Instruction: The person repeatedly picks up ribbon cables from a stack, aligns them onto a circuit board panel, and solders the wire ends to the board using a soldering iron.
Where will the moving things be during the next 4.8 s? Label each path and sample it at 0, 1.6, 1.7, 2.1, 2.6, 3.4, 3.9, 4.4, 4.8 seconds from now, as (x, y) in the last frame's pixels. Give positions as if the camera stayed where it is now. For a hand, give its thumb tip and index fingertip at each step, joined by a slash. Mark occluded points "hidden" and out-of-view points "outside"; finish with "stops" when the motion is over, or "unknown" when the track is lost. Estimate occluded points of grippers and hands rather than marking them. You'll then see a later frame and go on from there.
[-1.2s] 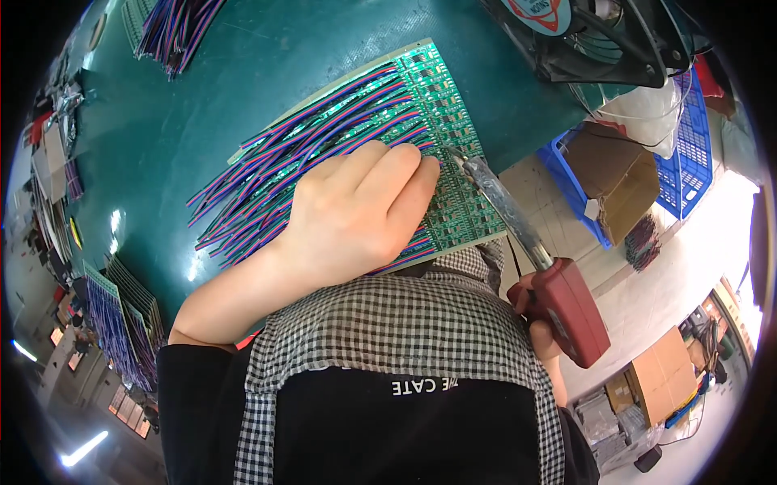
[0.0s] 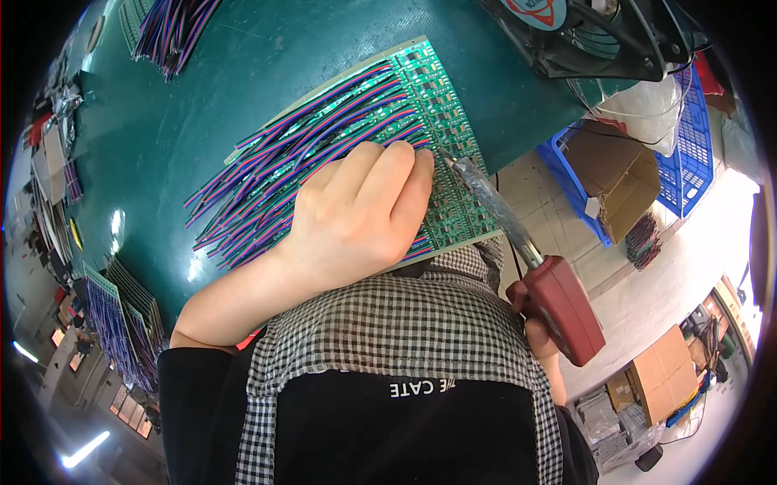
red soldering gun: (549, 279) (697, 168) (673, 103) (687, 245) (627, 246) (608, 247) (600, 228) (600, 211) (588, 191)
green circuit board panel with ribbon cables: (367, 162) (367, 162) (367, 162) (367, 162) (344, 162) (349, 147) (331, 136) (321, 94) (328, 101)
left hand: (400, 182)/(419, 153) (397, 189)/(409, 161) (398, 190)/(410, 161) (217, 12)/(215, 8) (389, 277)/(427, 220) (378, 249)/(391, 198) (351, 238)/(354, 188) (278, 141)/(261, 106) outside
right hand: (503, 327)/(538, 273) (659, 197)/(665, 158) (648, 133)/(656, 111) (662, 261)/(672, 221) (629, 274)/(617, 232) (604, 282)/(580, 240) (600, 265)/(573, 223) (603, 252)/(576, 207) (585, 238)/(551, 187)

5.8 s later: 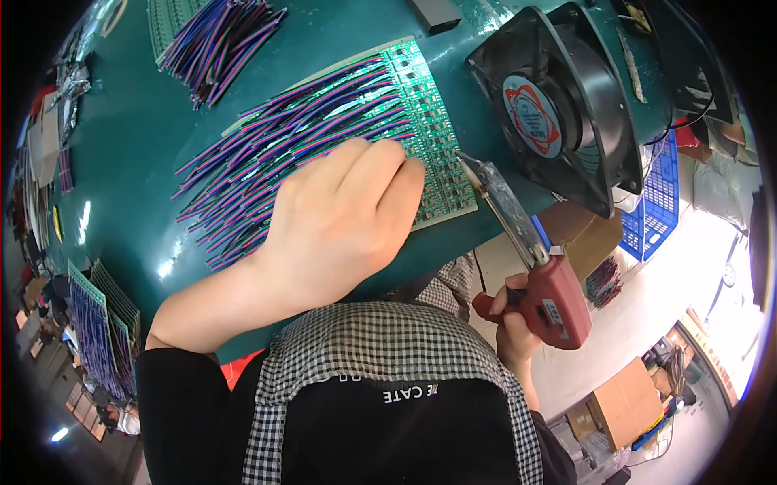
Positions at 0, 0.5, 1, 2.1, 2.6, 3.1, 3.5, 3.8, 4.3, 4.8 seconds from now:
red soldering gun: (549, 279) (539, 285) (530, 278) (528, 289) (525, 290) (523, 289) (525, 289) (520, 290) (531, 290) (538, 283)
left hand: (380, 195)/(404, 164) (395, 195)/(414, 165) (385, 183)/(406, 149) (391, 175)/(405, 147) (393, 176)/(403, 151) (386, 182)/(410, 147) (391, 173)/(400, 154) (391, 171)/(399, 156) (393, 176)/(398, 160) (408, 185)/(418, 161)
right hand: (511, 323)/(515, 271) (487, 311)/(500, 281) (499, 318)/(498, 284) (477, 336)/(520, 275) (471, 334)/(514, 278) (475, 334)/(512, 278) (476, 334)/(514, 278) (472, 330)/(507, 281) (479, 333)/(502, 276) (517, 328)/(514, 274)

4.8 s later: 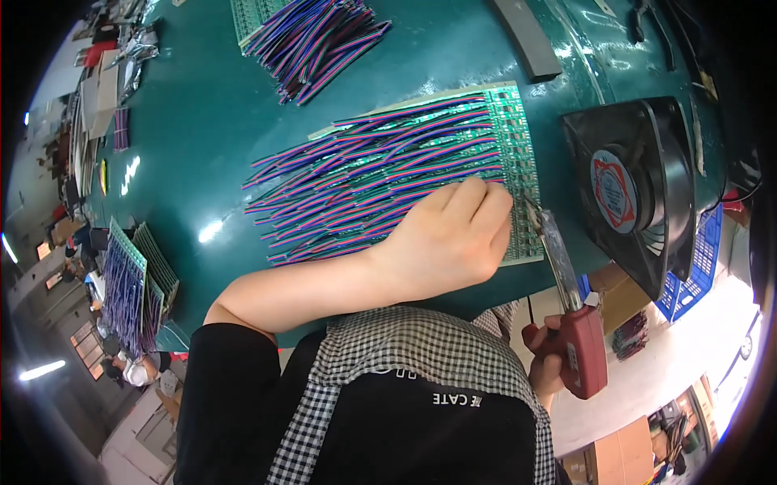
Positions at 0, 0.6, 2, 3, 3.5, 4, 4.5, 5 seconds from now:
red soldering gun: (575, 325) (558, 313) (669, 372) (572, 328) (563, 327) (561, 333) (558, 328) (567, 332)
left hand: (477, 217)/(491, 196) (466, 211)/(482, 190) (353, 30)/(350, 21) (468, 217)/(490, 194) (468, 220)/(491, 194) (461, 222)/(488, 196) (462, 222)/(487, 195) (471, 212)/(482, 200)
right hand: (550, 365)/(555, 312) (519, 345)/(545, 302) (646, 382)/(661, 348) (536, 359)/(542, 325) (514, 360)/(551, 320) (512, 359)/(544, 323) (508, 358)/(548, 320) (518, 367)/(563, 318)

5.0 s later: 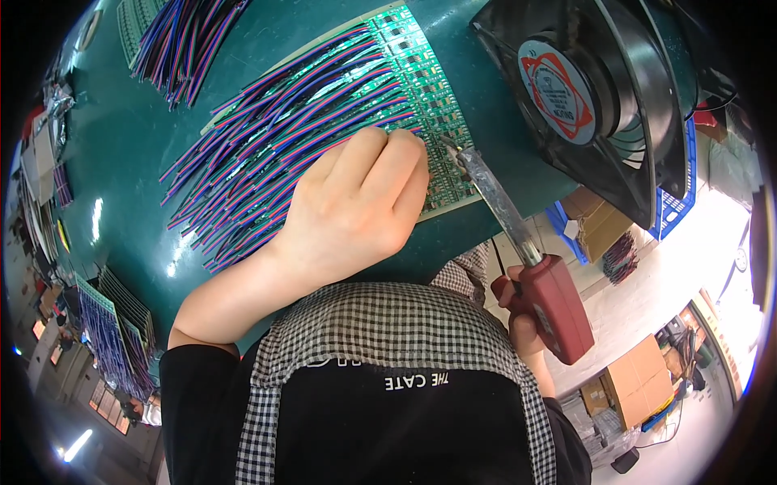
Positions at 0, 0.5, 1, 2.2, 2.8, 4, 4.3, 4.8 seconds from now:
left hand: (397, 167)/(404, 151) (397, 168)/(402, 158) (397, 173)/(405, 156) (198, 10)/(196, 3) (404, 161)/(430, 136) (401, 185)/(420, 152) stops
right hand: (497, 325)/(538, 263) (484, 317)/(521, 269) (506, 327)/(524, 266) (531, 325)/(529, 261) (524, 322)/(523, 263) (491, 325)/(532, 266) (483, 321)/(532, 268) (486, 324)/(527, 275)

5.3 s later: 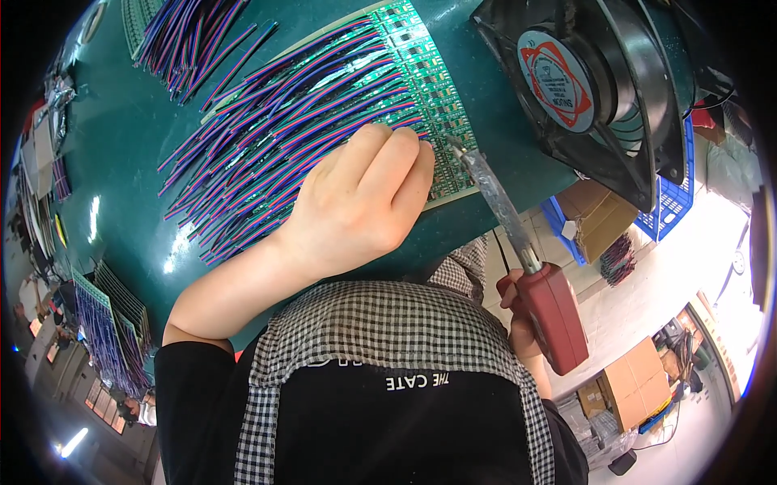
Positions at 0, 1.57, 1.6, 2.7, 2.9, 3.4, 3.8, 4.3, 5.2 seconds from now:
red soldering gun: (543, 286) (561, 297) (558, 293) (539, 273) (549, 278) (544, 278) (536, 278) (548, 280) (536, 277)
right hand: (483, 319)/(534, 271) (523, 315)/(531, 287) (524, 309)/(523, 284) (496, 319)/(530, 262) (501, 320)/(526, 266) (501, 322)/(535, 260) (486, 320)/(528, 266) (508, 322)/(525, 266) (487, 317)/(525, 268)

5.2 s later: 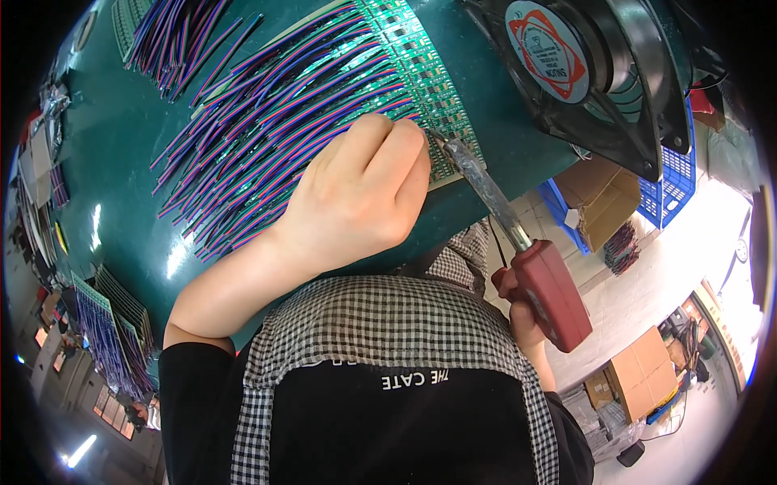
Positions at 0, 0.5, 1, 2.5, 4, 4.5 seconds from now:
red soldering gun: (537, 264) (556, 265) (557, 261) (536, 262) (537, 267) (536, 270)
left hand: (396, 160)/(413, 134) (399, 171)/(413, 144) (247, 28)/(244, 15) (395, 170)/(415, 138) (401, 161)/(406, 150) (401, 161)/(406, 150)
right hand: (488, 307)/(525, 255) (532, 312)/(533, 247) (529, 318)/(536, 249) (492, 308)/(527, 255) (494, 311)/(529, 261) (487, 311)/(527, 262)

